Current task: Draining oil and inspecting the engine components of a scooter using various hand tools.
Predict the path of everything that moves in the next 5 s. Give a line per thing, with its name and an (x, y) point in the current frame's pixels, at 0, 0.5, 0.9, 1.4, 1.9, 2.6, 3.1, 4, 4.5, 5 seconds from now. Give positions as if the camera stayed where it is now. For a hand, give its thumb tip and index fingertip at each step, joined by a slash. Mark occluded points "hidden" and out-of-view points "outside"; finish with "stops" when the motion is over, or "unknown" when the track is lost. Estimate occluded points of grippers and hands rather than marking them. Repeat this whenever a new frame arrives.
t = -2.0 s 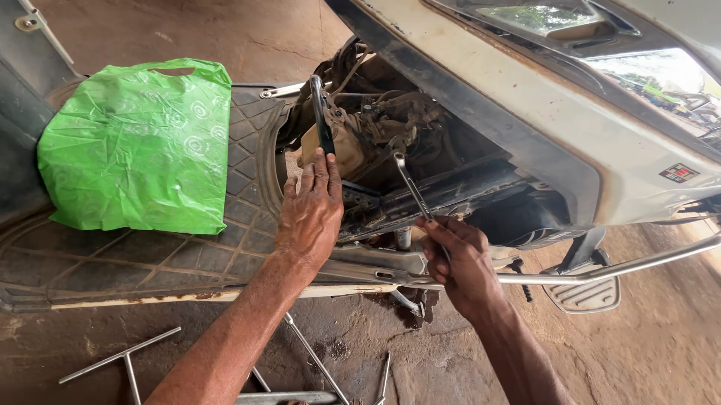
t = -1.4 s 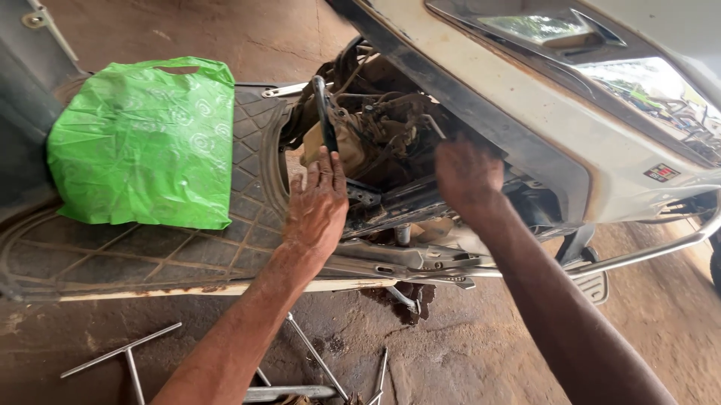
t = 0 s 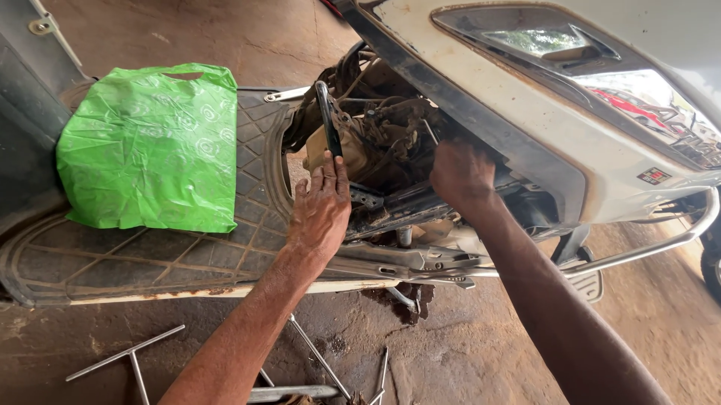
steel ring spanner: (442, 152) (424, 146) (413, 141) (406, 148) (409, 154) (399, 153) (396, 152) (392, 148) (399, 152) (376, 207)
right hand: (443, 172)/(446, 165) (420, 168)/(419, 164) (397, 160)/(400, 155) (409, 147)/(402, 144) (413, 151)/(411, 147) (407, 146)/(404, 143) (410, 143)/(405, 144) (405, 143)/(402, 144) (409, 144)/(404, 145) (387, 207)/(375, 216)

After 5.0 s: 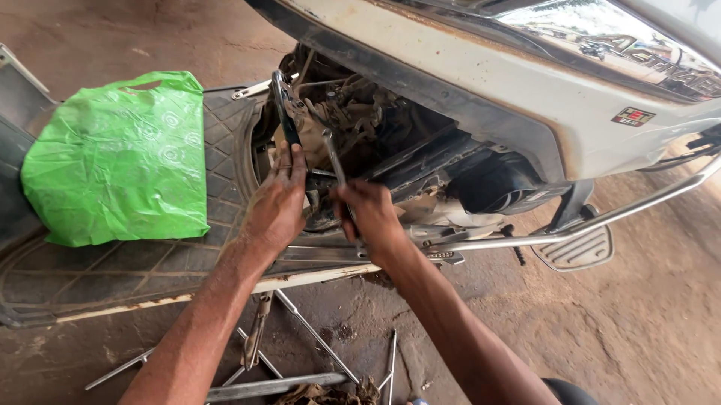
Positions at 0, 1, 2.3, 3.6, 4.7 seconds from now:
steel ring spanner: (342, 189) (340, 373) (367, 347) (377, 317) (377, 317)
left hand: (286, 200)/(292, 147) (288, 200)/(292, 151) (282, 189)/(286, 153) (300, 205)/(308, 161) (311, 198)/(324, 153)
right hand: (346, 188)/(336, 199) (351, 374)/(348, 374) (367, 388)/(366, 376) (384, 362)/(386, 363) (328, 366)/(325, 358)

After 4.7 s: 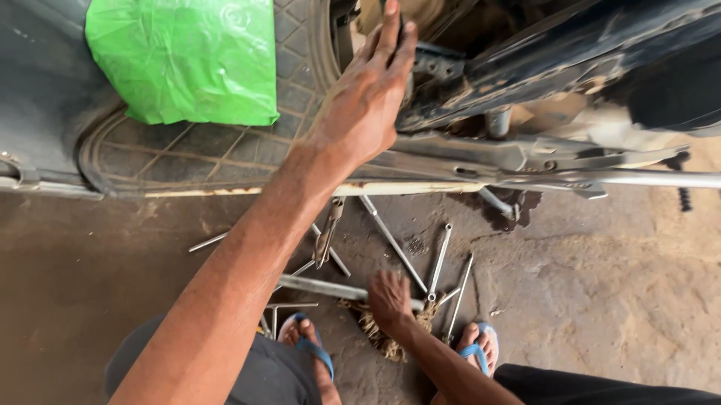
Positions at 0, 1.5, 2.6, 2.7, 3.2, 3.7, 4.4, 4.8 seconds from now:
steel T-handle socket wrench: (261, 318) (313, 276) (162, 42) (185, 48) (210, 61) (209, 35) (207, 14) outside
left hand: (379, 98)/(408, 23) (331, 81)/(358, 23) outside/(5, 10) outside/(49, 21) outside/(108, 28) outside outside outside
right hand: (373, 297)/(370, 289) (343, 296)/(328, 301) (268, 121)/(283, 95) (254, 108)/(261, 100) (264, 58)/(247, 65) (264, 42)/(248, 49) (251, 36)/(242, 55) outside

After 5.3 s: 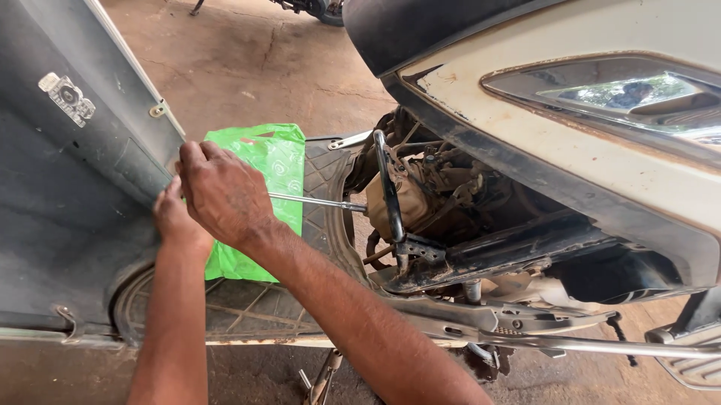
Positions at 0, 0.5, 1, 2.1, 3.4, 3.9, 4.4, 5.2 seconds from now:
steel T-handle socket wrench: (277, 196) (269, 199) (265, 197) (265, 213) (274, 210) (265, 244) (415, 402) outside
left hand: (176, 180)/(175, 169) (187, 179)/(195, 170) (197, 183)/(199, 180) (174, 187)/(182, 193) (187, 197)/(190, 176) (162, 196)/(171, 187) (238, 241)/(229, 252) (334, 239)/(325, 241)
right hand: (181, 171)/(193, 161) (173, 195)/(180, 189) (176, 187)/(184, 167) (266, 203)/(266, 205) (304, 199)/(298, 202) (297, 238)/(283, 238) (374, 361)/(336, 392) outside

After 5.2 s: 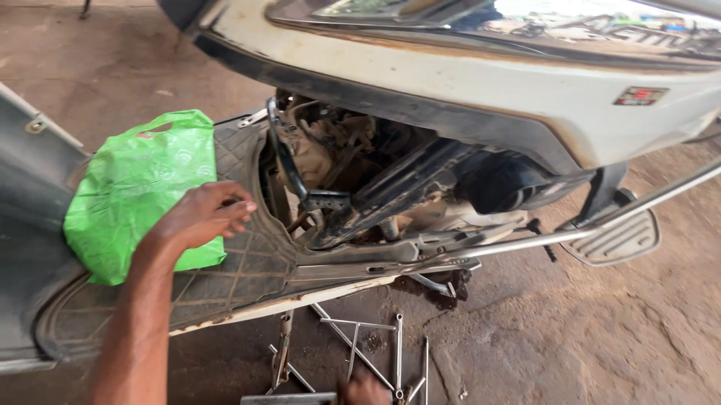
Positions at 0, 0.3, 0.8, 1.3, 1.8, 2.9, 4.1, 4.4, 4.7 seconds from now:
left hand: (251, 205)/(246, 210) (251, 198)/(250, 202) (185, 76)/(209, 78) unknown

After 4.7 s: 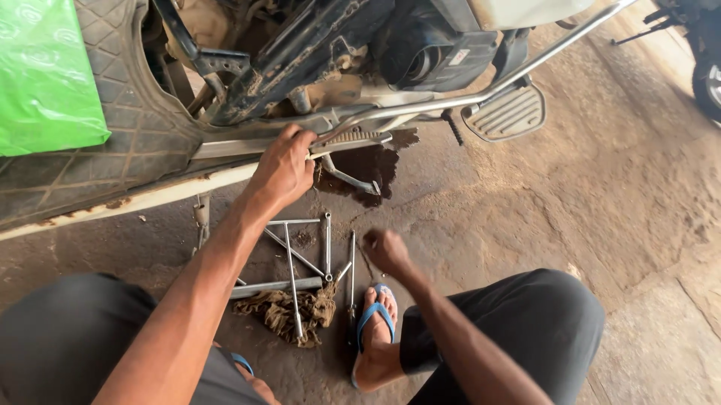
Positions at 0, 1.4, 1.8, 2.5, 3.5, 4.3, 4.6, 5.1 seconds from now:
steel T-handle socket wrench: (168, 338) (168, 338) (168, 338) (223, 306) (526, 240) (488, 212) (487, 211) (476, 199)
left hand: (305, 162)/(308, 137) (146, 204)/(134, 186) (29, 243)/(4, 227) (73, 210)/(51, 193) (374, 249)/(364, 240) (432, 183)/(439, 187) (437, 187)/(443, 192) (425, 177)/(427, 178)
right hand: (366, 240)/(365, 239) (281, 302)/(281, 297) (199, 316)/(186, 303) (274, 256)/(268, 261) (497, 234)/(491, 239) (464, 251)/(442, 250) (462, 249)/(447, 253) (470, 249)/(450, 247)

